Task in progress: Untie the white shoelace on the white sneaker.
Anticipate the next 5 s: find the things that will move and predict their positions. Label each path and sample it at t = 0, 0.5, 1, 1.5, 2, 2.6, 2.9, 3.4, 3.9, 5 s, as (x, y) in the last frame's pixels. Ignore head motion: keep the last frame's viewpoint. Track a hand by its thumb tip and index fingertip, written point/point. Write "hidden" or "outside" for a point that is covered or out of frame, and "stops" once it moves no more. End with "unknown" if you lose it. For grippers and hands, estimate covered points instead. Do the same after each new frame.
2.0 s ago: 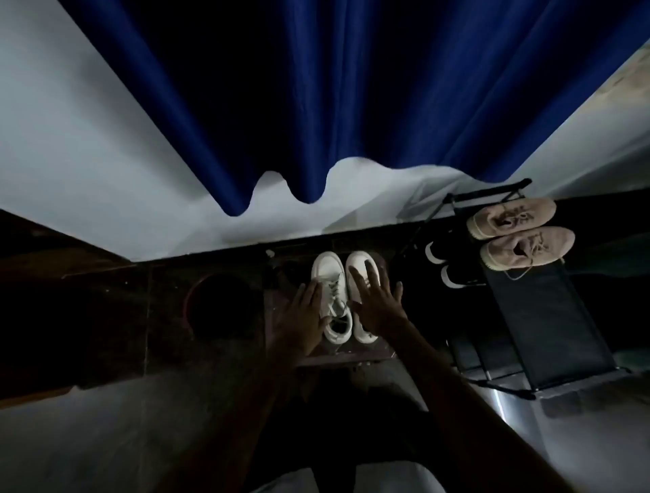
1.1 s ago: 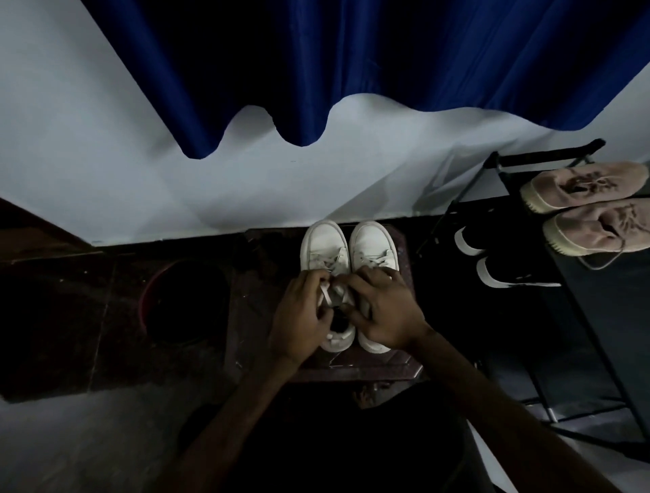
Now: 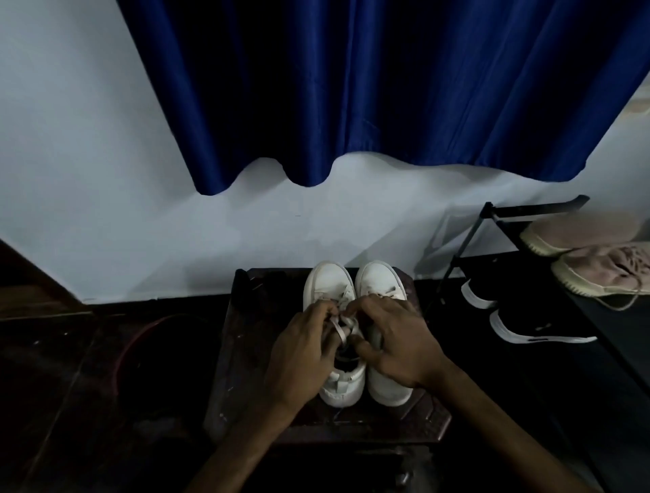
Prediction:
white sneaker: (336, 335) (336, 335) (336, 335) (336, 335) (334, 337) (329, 337) (330, 336) (321, 336) stops
white shoelace: (340, 323) (317, 322) (319, 321) (336, 314) (344, 308) (330, 306) (333, 306) (309, 307) (333, 311) (339, 313)
left hand: (339, 331)/(340, 310) (243, 291)/(271, 300) (259, 350)/(251, 359) (342, 315)/(342, 298) (340, 322)/(338, 319) (322, 305)/(329, 303) (342, 309)/(339, 310) (289, 285)/(291, 275) (329, 310)/(335, 311) (342, 312)/(338, 310)
right hand: (352, 339)/(347, 314) (361, 295)/(367, 311) (435, 208)/(433, 245) (361, 294)/(350, 269) (377, 306)/(343, 301) (356, 301)/(348, 291) (354, 306)/(343, 294) (354, 305)/(344, 302) (350, 312)/(333, 303) (345, 312)/(333, 297)

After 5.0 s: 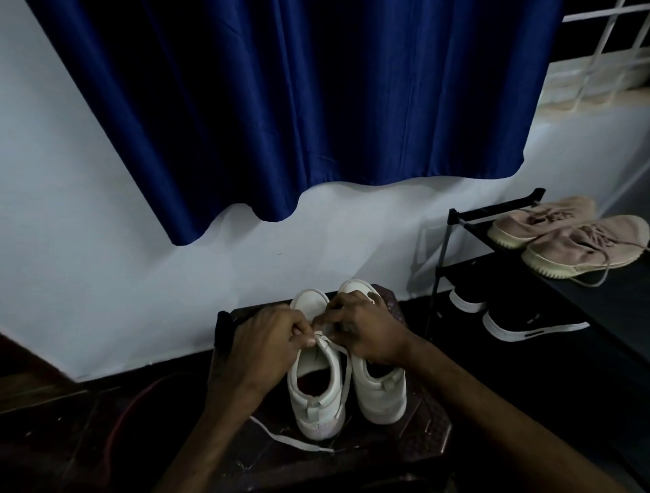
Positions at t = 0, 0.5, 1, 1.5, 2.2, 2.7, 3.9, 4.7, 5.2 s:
white sneaker: (316, 369) (313, 368) (310, 368) (293, 378) (309, 369) (305, 370) stops
white shoelace: (316, 334) (291, 339) (284, 337) (295, 343) (298, 338) (307, 337) (314, 331) (321, 330) (318, 327)
left hand: (317, 332)/(313, 331) (278, 323)/(287, 317) (268, 316)/(267, 324) (290, 342)/(292, 340) (297, 348)/(296, 318) (315, 355)/(309, 323) (315, 369)/(309, 329) (317, 371)/(311, 327) (313, 371)/(303, 331)
right hand: (323, 333)/(310, 321) (323, 333)/(307, 323) (326, 340)/(307, 320) (296, 360)/(300, 332) (310, 342)/(308, 332) (318, 335)/(313, 335) (335, 311)/(326, 301) (340, 305)/(334, 291) (327, 297)/(325, 298)

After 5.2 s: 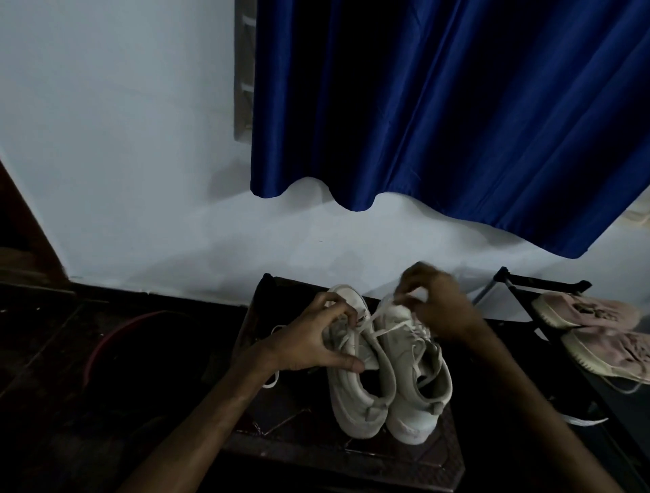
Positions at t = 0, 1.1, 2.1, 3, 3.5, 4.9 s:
white shoelace: (374, 327) (370, 325) (351, 331) (358, 332) stops
left hand: (362, 367)/(359, 325) (356, 355)/(349, 329) (361, 345)/(354, 320) (358, 349)/(360, 323) stops
right hand: (392, 303)/(392, 303) (388, 314)/(387, 312) (357, 335)/(355, 336) (365, 327)/(363, 330) (353, 324)/(356, 321) (358, 327)/(359, 324)

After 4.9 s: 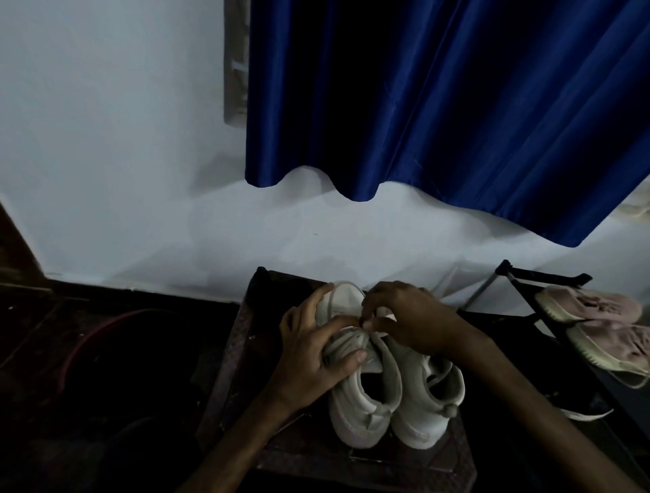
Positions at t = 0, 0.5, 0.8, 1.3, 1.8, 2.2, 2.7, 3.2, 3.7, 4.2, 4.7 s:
white shoelace: (361, 329) (379, 322) (370, 326) (364, 326) (373, 328) (377, 327) (372, 325) (363, 329) (369, 332) (349, 321) (366, 326)
left hand: (367, 349)/(362, 322) (366, 349)/(364, 324) (367, 348)/(363, 323) (367, 351)/(364, 321) (366, 353)/(363, 323) (364, 353)/(359, 320) (358, 348)/(367, 332) (366, 323)/(365, 339) (370, 328)/(374, 324) (336, 303)/(342, 295) (369, 308)/(369, 311)
right hand: (363, 323)/(364, 320) (394, 310)/(395, 304) (377, 315)/(374, 314) (367, 321)/(364, 313) (391, 319)/(383, 318) (403, 311)/(395, 313) (371, 306)/(362, 301) (375, 334)/(364, 324) (368, 336)/(361, 321) stops

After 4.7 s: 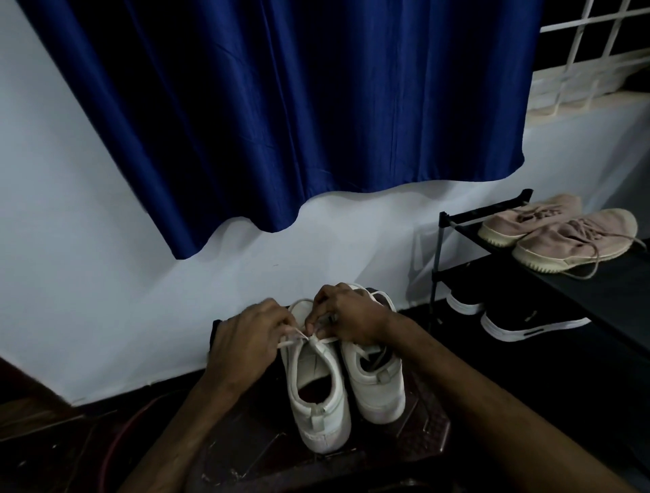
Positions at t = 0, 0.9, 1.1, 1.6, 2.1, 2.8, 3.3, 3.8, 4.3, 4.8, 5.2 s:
white sneaker: (315, 378) (314, 377) (314, 378) (315, 377) (313, 378) (308, 379) (300, 386) (302, 379) (309, 382) (319, 378) (320, 379)
white shoelace: (298, 335) (272, 329) (256, 344) (297, 339) (268, 346) (264, 357) (286, 349) (298, 332) (308, 330) (294, 333) (309, 332)
left hand: (291, 319)/(293, 322) (238, 308)/(239, 312) (214, 337)/(218, 339) (290, 332)/(292, 334) (239, 340)/(247, 330) (244, 352)/(246, 359) (305, 359)/(286, 343) (282, 359)/(267, 343) (298, 327)/(305, 322) (280, 322)/(285, 329) (312, 333)/(310, 324)
right hand: (315, 337)/(303, 327) (315, 335)/(302, 324) (315, 335)/(303, 326) (315, 336)/(303, 325) (313, 335)/(301, 325) (314, 337)/(303, 328) (286, 349)/(298, 335) (323, 341)/(326, 324) (330, 319)/(310, 317) (338, 313)/(304, 324) (345, 312)/(307, 322)

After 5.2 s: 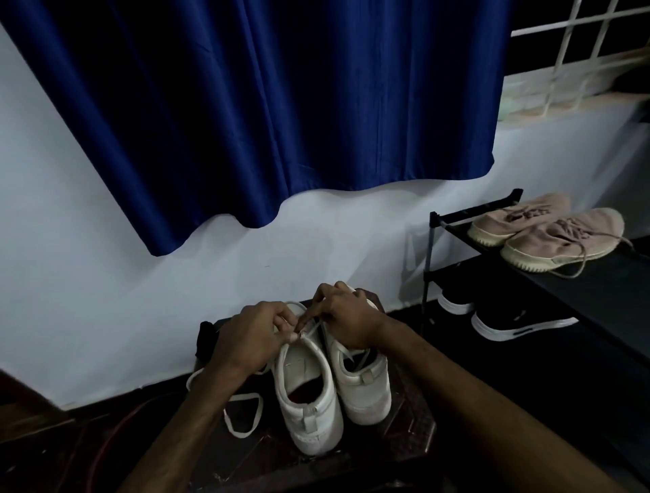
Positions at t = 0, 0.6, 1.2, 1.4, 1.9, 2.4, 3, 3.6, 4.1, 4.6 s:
white shoelace: (295, 333) (297, 335) (281, 334) (259, 338) (295, 337) (246, 345) (291, 342) (296, 342) (268, 341) (263, 366)
left hand: (298, 334)/(296, 325) (297, 328)/(294, 334) (263, 313)/(268, 316) (217, 325)/(224, 325) (293, 330)/(297, 332) (202, 325)/(208, 320) (287, 330)/(287, 331) (291, 338)/(297, 330) (235, 324)/(238, 326) (242, 357)/(238, 343)
right hand: (332, 312)/(294, 323) (333, 317)/(295, 324) (301, 354)/(295, 330) (298, 358)/(293, 331) stops

